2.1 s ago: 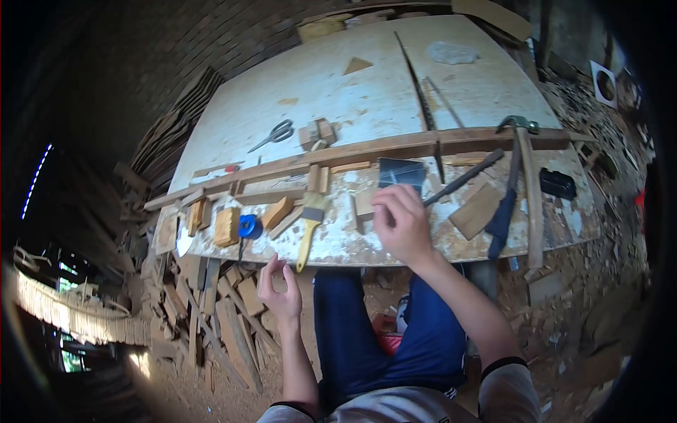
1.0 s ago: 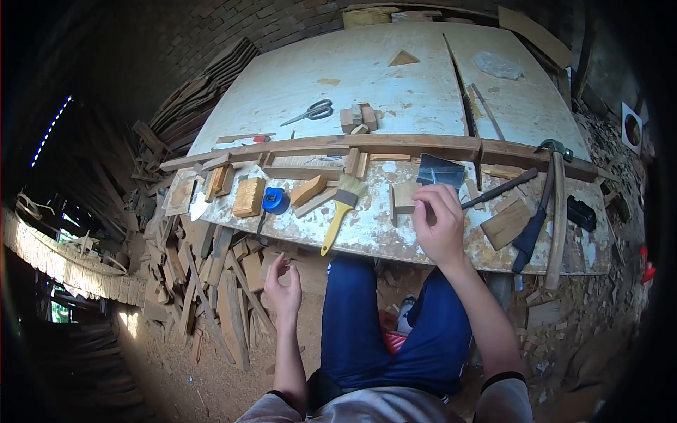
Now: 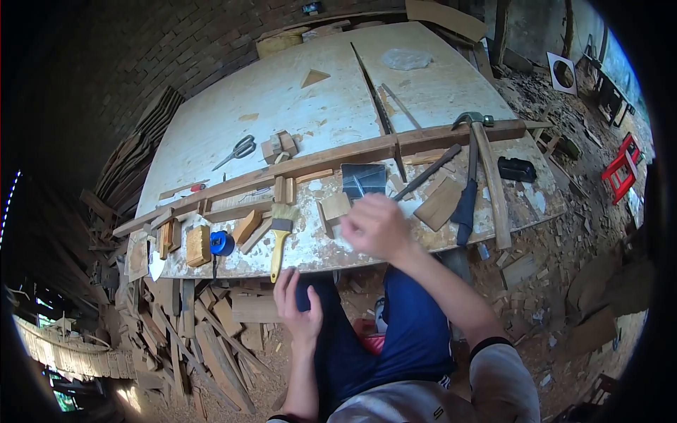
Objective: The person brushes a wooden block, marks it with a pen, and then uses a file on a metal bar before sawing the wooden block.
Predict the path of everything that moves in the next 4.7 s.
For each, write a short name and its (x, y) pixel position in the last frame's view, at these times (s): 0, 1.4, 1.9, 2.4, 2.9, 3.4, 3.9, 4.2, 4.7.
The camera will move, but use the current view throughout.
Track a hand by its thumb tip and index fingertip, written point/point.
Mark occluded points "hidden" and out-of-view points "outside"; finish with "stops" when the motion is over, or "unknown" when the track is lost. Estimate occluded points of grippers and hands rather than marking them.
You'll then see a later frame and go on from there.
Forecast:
hacksaw blade with black wrapped handle: (470, 186) (467, 170) (438, 134) (360, 211) (304, 260) (275, 272) (279, 256) (271, 274) (268, 276)
left hand: (307, 289)/(297, 273) (303, 314)/(301, 305) (307, 312)/(305, 303) (306, 300)/(304, 290) (308, 271)/(306, 269) (287, 280)/(281, 282) (290, 267)/(285, 265) (275, 277)/(273, 276) (272, 277)/(268, 281)
right hand: (350, 218)/(358, 225) (464, 179)/(460, 191) (441, 118)/(433, 139) (341, 238)/(332, 248) (314, 314)/(318, 318) (316, 306)/(315, 290) (327, 285)/(319, 292) (322, 283)/(319, 289) (329, 275)/(331, 285)

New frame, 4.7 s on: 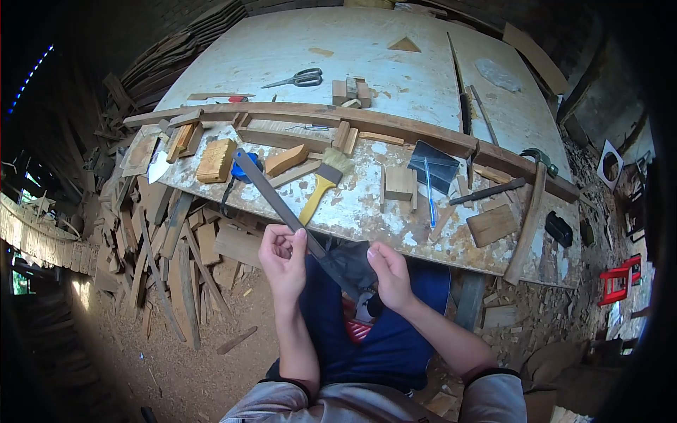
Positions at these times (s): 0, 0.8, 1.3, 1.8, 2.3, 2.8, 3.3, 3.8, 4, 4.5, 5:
hacksaw blade with black wrapped handle: (298, 227) (292, 224) (292, 232) (294, 232) (289, 234) (319, 218) (407, 208) (398, 213) (417, 207) (424, 251) (413, 253)
small wooden block with side strips: (399, 184) (399, 184) (399, 184) (399, 184) (399, 184) (399, 184) (399, 184) (393, 210) (394, 214) (393, 219) (394, 220)
left hand: (301, 229)/(294, 232) (306, 231)/(299, 235) (290, 232)/(285, 236) (288, 232)/(283, 234) (280, 232)/(277, 235) (329, 238)/(319, 237) (397, 208)/(393, 166) (383, 241)/(388, 185) (382, 247)/(388, 192) (386, 256)/(385, 195) (386, 255)/(385, 202)
right hand: (368, 251)/(364, 263) (335, 291)/(331, 270) (330, 294)/(334, 262) (334, 292)/(337, 263) (343, 283)/(335, 265) (341, 277)/(336, 273) (381, 255)/(371, 255) (381, 256)/(371, 247) (396, 253)/(389, 246) (404, 296)/(404, 293) (399, 296)/(400, 293)

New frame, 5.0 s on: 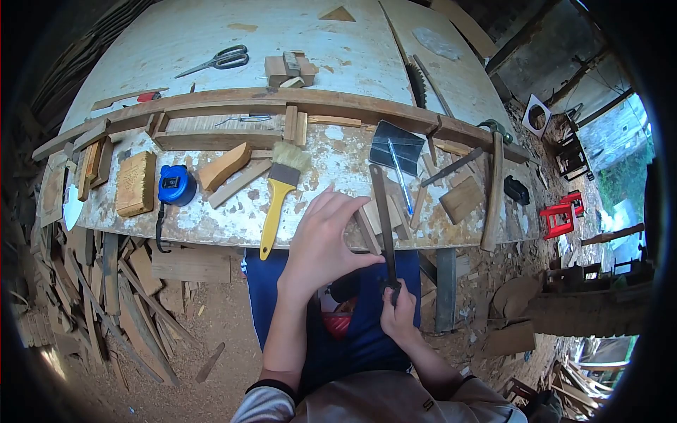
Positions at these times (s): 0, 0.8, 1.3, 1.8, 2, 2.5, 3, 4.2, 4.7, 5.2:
hacksaw blade with black wrapped handle: (387, 241) (392, 252) (390, 245) (395, 253) (394, 245) (394, 253) (398, 248) (399, 250) (401, 242) (403, 242)

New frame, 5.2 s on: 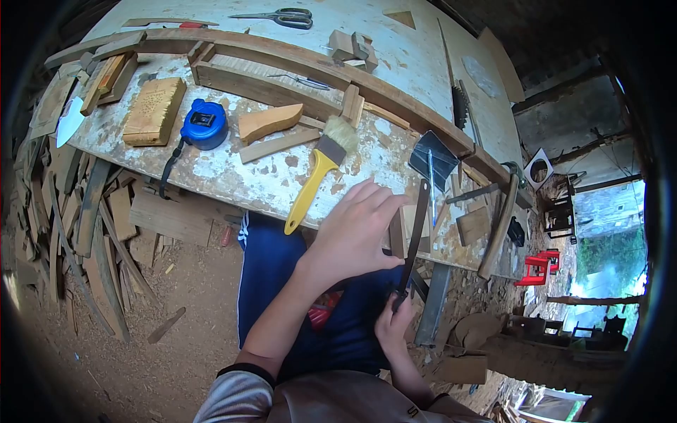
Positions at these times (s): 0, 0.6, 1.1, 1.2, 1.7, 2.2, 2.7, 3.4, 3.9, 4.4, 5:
hacksaw blade with black wrapped handle: (413, 251) (412, 254) (413, 255) (415, 250) (414, 252) (413, 256) (417, 247) (416, 246) (412, 261) (410, 266) (408, 270)
left hand: (397, 259)/(407, 201) (396, 260)/(408, 156) (398, 260)/(406, 153) (400, 260)/(406, 155) (399, 260)/(409, 154) (398, 260)/(409, 155) (399, 262)/(409, 157) (397, 260)/(409, 157) (397, 259)/(409, 155) (397, 263)/(412, 157) (395, 263)/(406, 154)

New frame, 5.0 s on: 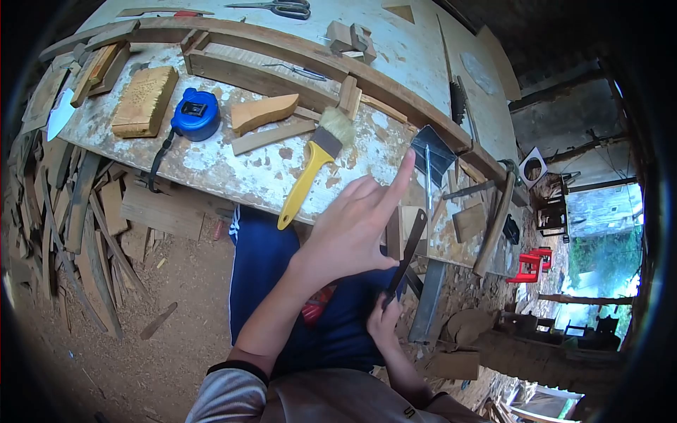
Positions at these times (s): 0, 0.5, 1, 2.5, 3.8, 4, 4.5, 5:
hacksaw blade with black wrapped handle: (403, 266) (407, 250) (404, 256) (396, 247) (393, 256) (401, 239) (395, 255) (399, 246)
left hand: (391, 260)/(406, 148) (392, 261)/(406, 149) (390, 261)/(409, 150) (386, 255)/(418, 160) stops
right hand: (382, 291)/(379, 290) (381, 289)/(379, 287) (377, 286)/(375, 284) (374, 288)/(377, 281) (375, 279)/(374, 279) stops

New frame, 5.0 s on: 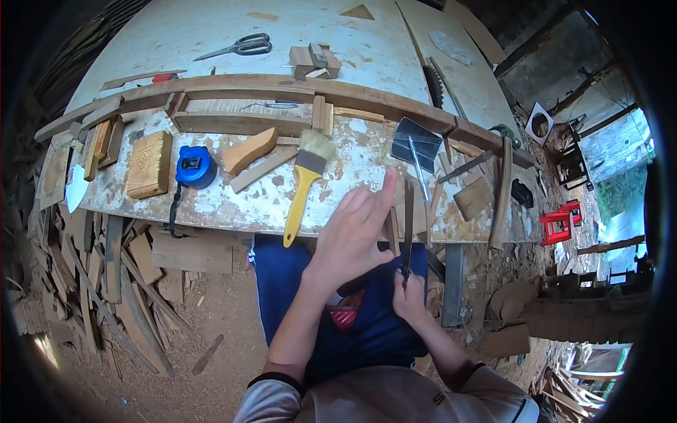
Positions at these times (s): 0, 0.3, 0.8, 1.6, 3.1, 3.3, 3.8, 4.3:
hacksaw blade with black wrapped handle: (408, 238) (409, 236) (411, 217) (409, 243) (412, 232) (408, 255) (410, 232) (413, 219)

